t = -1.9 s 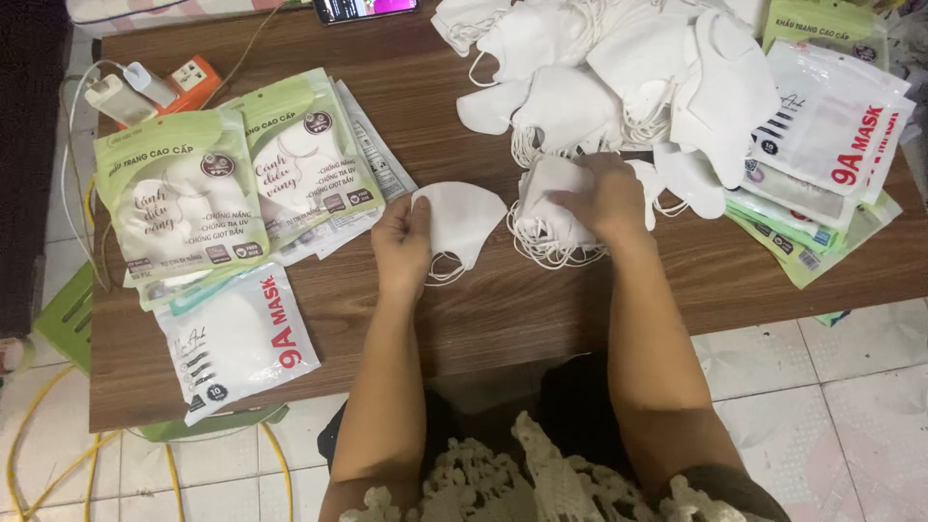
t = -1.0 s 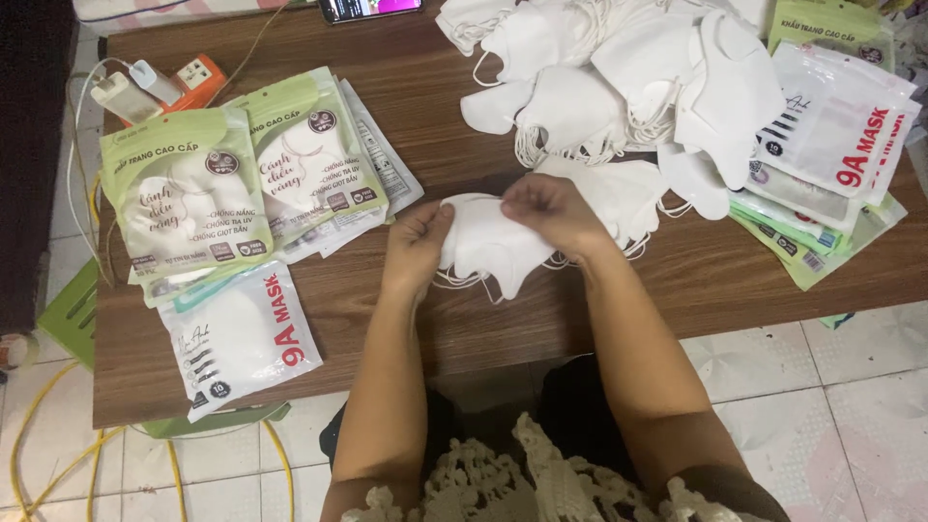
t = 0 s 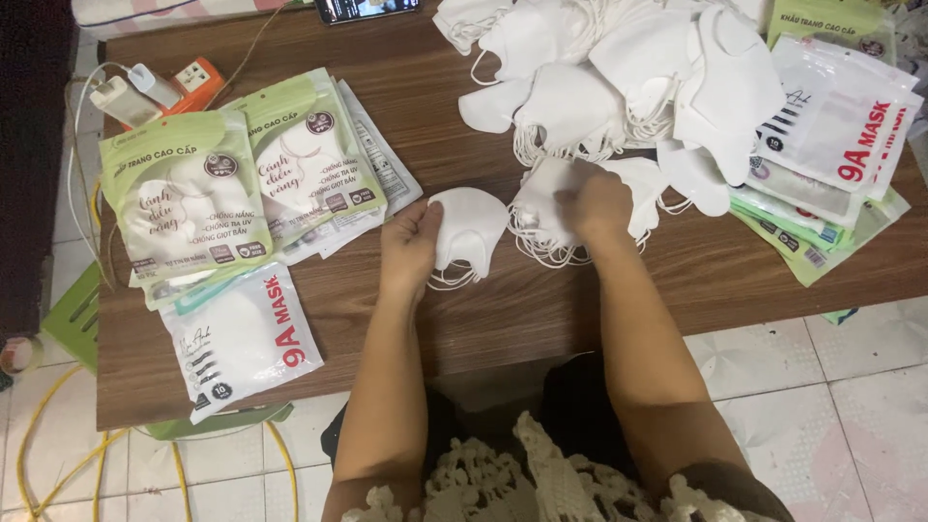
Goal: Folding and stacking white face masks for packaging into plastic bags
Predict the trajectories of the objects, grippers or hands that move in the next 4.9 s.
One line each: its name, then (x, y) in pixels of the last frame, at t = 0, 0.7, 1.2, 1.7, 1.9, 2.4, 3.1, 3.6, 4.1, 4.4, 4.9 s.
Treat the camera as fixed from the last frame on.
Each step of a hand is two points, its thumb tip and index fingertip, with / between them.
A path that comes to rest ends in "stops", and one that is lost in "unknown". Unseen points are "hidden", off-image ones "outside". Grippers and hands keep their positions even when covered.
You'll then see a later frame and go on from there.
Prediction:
stack of white face masks: (467, 229) (452, 229) (479, 246) (472, 233) (470, 233) (472, 232) (466, 230) (474, 239) (477, 243) (483, 243) (470, 230)
white face mask: (551, 196) (510, 234) (490, 246) hidden hidden hidden hidden hidden hidden hidden hidden
white face mask: hidden hidden hidden (549, 193) (549, 193) (551, 193) (550, 191) (489, 241) (483, 241) hidden hidden
left hand: (437, 206)/(447, 204) (442, 203)/(451, 201) (462, 213)/(468, 208) (442, 205)/(448, 200) (442, 204)/(449, 200) (445, 204)/(450, 201) (434, 205)/(440, 199) (454, 204)/(459, 202) (461, 207)/(466, 202) (468, 229)/(469, 195) (441, 221)/(451, 195)
right hand: (568, 205)/(580, 177) (513, 202)/(512, 195) (486, 217)/(488, 207) (559, 197)/(578, 167) (560, 196)/(574, 170) (560, 202)/(576, 168) (574, 167)/(572, 161) (491, 213)/(495, 210) (472, 225)/(487, 171) (483, 227)/(493, 210) (571, 199)/(582, 179)

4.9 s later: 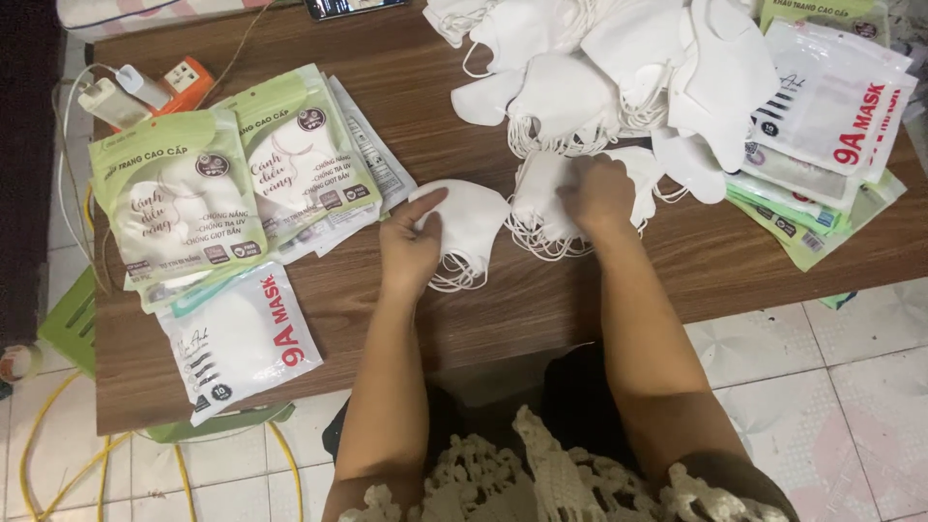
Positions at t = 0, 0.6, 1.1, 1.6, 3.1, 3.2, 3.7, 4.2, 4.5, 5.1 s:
stack of white face masks: (464, 226) (459, 223) (459, 223) (463, 231) (466, 229) (464, 229) (445, 227) (474, 236) (475, 240) (455, 236)
white face mask: (542, 188) (543, 188) (541, 189) (496, 227) hidden hidden hidden hidden hidden hidden
white face mask: hidden hidden hidden hidden (543, 185) (545, 182) (497, 219) (489, 233) (487, 237) (499, 226)
left hand: (434, 218)/(444, 192) (432, 219)/(440, 190) (432, 217)/(442, 190) (448, 205)/(453, 195) (437, 198)/(441, 194) (437, 198)/(443, 196) (429, 194)/(436, 191) (435, 197)/(453, 204) (447, 201)/(457, 204) (432, 194)/(444, 193)
right hand: (566, 193)/(576, 172) (569, 186)/(576, 161) (570, 170)/(570, 160) (507, 196)/(501, 187) (573, 164)/(568, 154) (569, 155)/(568, 146) (513, 190)/(503, 171) (499, 203)/(488, 184) (494, 205)/(482, 187) (497, 188)/(491, 172)

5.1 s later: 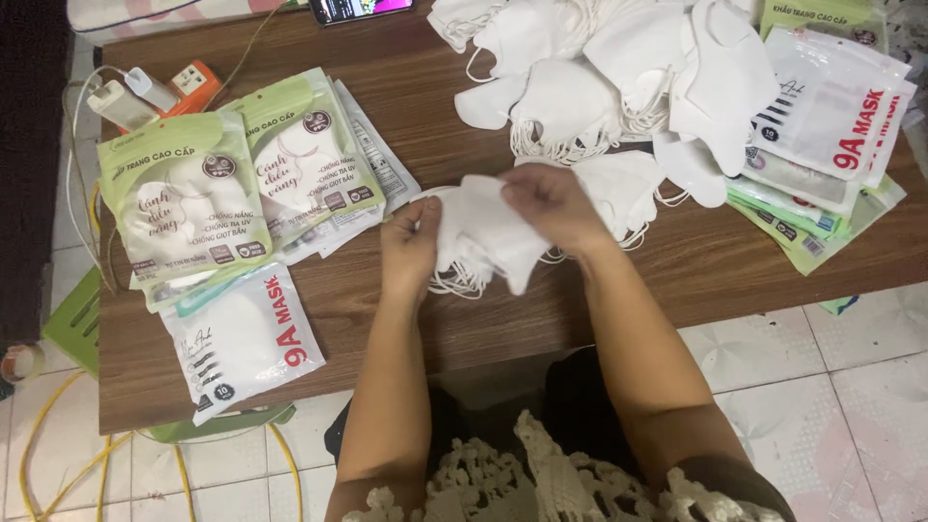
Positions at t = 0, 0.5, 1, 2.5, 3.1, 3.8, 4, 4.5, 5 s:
stack of white face masks: (458, 239) (477, 237) (468, 235) (474, 227) (467, 227) (447, 227) (481, 231) stops
white face mask: hidden hidden hidden (551, 198) (560, 188) (526, 205) (493, 224) stops
left hand: (436, 197)/(448, 197) (448, 206)/(451, 204) (438, 202)/(442, 199) (439, 214)/(447, 198) (438, 218)/(442, 200) (424, 202)/(428, 201) (423, 191)/(448, 198) (432, 203)/(441, 202) (435, 194)/(448, 198)
right hand: (501, 192)/(495, 176) (500, 187)/(499, 173) (558, 174)/(561, 164) (571, 199)/(582, 167) (589, 162)/(593, 156) (562, 171)/(559, 153) (529, 189)/(526, 170) (519, 187)/(518, 177) (519, 188)/(519, 174)

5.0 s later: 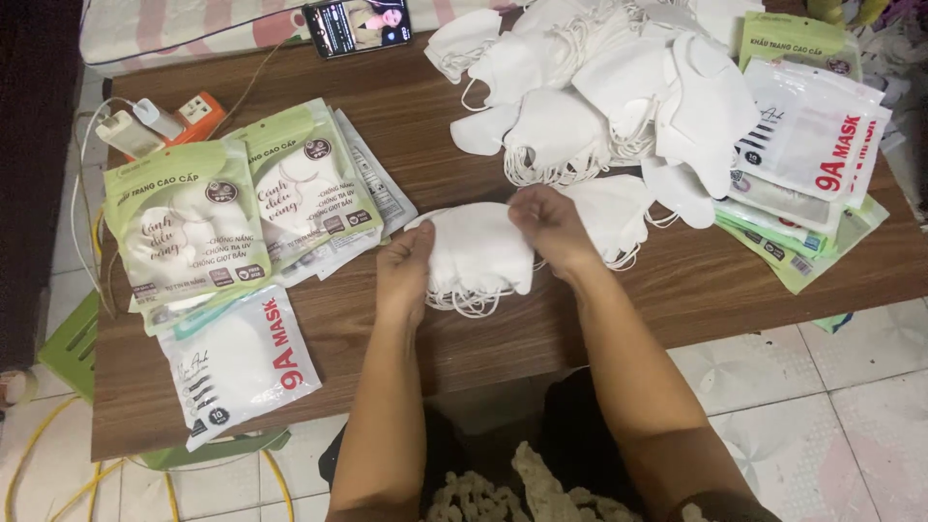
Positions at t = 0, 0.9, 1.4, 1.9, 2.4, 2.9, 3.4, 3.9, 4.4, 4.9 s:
stack of white face masks: (476, 254) (471, 258) (479, 257) (480, 245) (477, 255) (478, 250) (408, 212) (438, 228) (452, 237) (440, 240)
small pile of white face masks: hidden hidden hidden hidden hidden hidden (467, 253) (491, 241) (543, 220) (525, 238)
white face mask: hidden (538, 215) (539, 197) (491, 238) hidden hidden hidden hidden hidden hidden
white face mask: hidden hidden hidden hidden hidden hidden hidden hidden (556, 205) (503, 223)
left hand: (431, 221)/(444, 224) (434, 230)/(435, 233) (454, 231)/(454, 232) (428, 226)/(434, 224) (463, 231)/(452, 212) (457, 240)/(455, 206) (379, 224)/(369, 206) (407, 227)/(403, 208) (426, 232)/(426, 212) (428, 214)/(433, 214)
right hand: (512, 213)/(512, 200) (559, 223)/(570, 190) (564, 192)/(567, 178) (510, 217)/(509, 207) (495, 230)/(494, 219) (486, 224)/(488, 200) (462, 247)/(491, 204) (505, 237)/(523, 216) (581, 206)/(591, 179) (525, 199)/(529, 188)

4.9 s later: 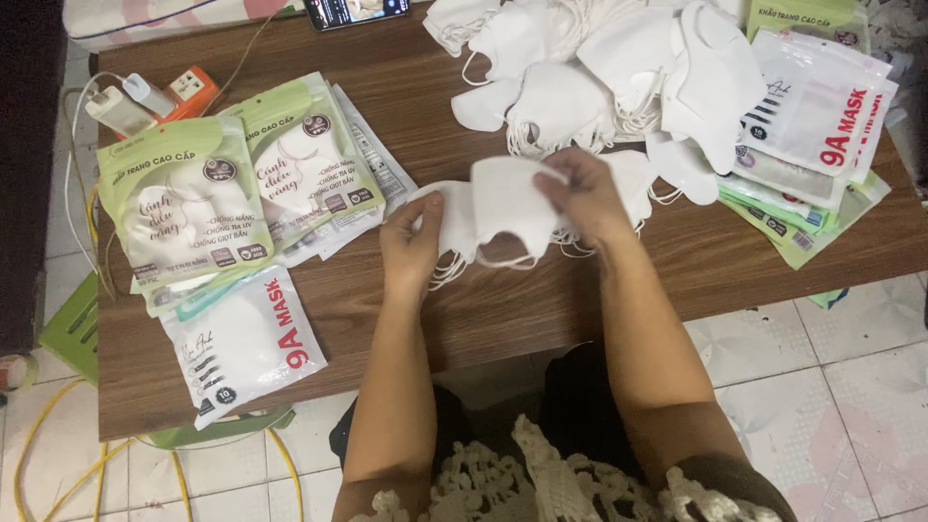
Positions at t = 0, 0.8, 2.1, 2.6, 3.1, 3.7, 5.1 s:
stack of white face masks: (450, 222) (475, 226) (471, 236) (477, 241) (476, 227) (479, 226) (484, 243)
white face mask: (515, 203) (479, 223) hidden hidden hidden hidden hidden
white face mask: hidden (555, 191) (499, 236) (499, 235) (535, 159) (487, 222) hidden
left hand: (437, 195)/(441, 194) (443, 201)/(450, 202) (452, 202)/(463, 205) (459, 203)/(469, 206) (437, 200)/(450, 201) (442, 196)/(455, 199) (477, 206)/(478, 208)
right hand: (538, 178)/(542, 166) (568, 195)/(592, 157) (515, 196)/(515, 185) (506, 189)/(506, 184) (579, 143)/(576, 139) (502, 182)/(502, 177) (488, 201)/(493, 197)

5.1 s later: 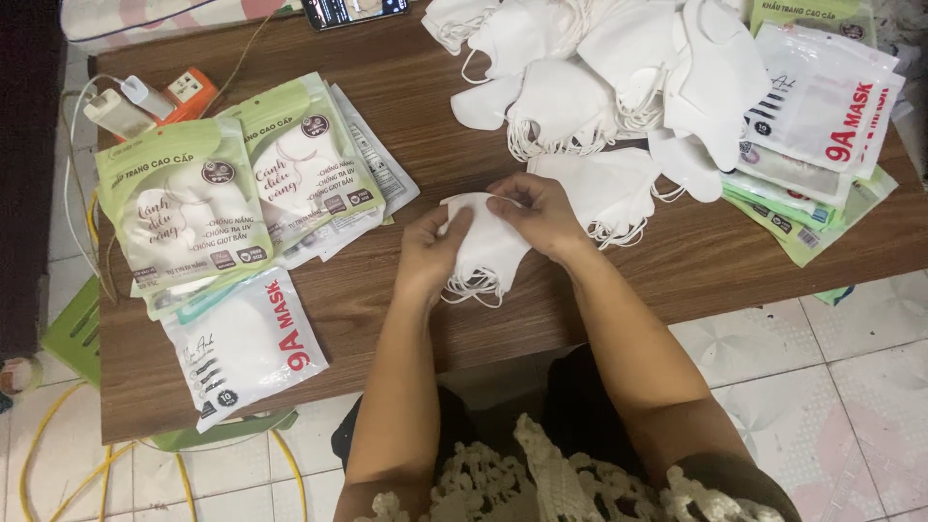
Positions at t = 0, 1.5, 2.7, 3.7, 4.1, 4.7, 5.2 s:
stack of white face masks: (484, 244) (480, 237) (484, 240) (478, 236) (476, 234) (469, 230) (461, 227)
white face mask: hidden hidden hidden (547, 188) (547, 187) (543, 186) (521, 218)
left hand: (476, 207)/(478, 209) (455, 203)/(459, 200) (460, 208)/(463, 205) (445, 218)/(457, 204) (442, 218)/(454, 202) (436, 218)/(446, 201) (430, 196)/(438, 196)
right hand: (488, 201)/(493, 197) (568, 178)/(571, 160) (501, 187)/(501, 176) (567, 184)/(568, 163) (566, 176)/(567, 160) (555, 169)/(563, 155) (526, 195)/(526, 181)

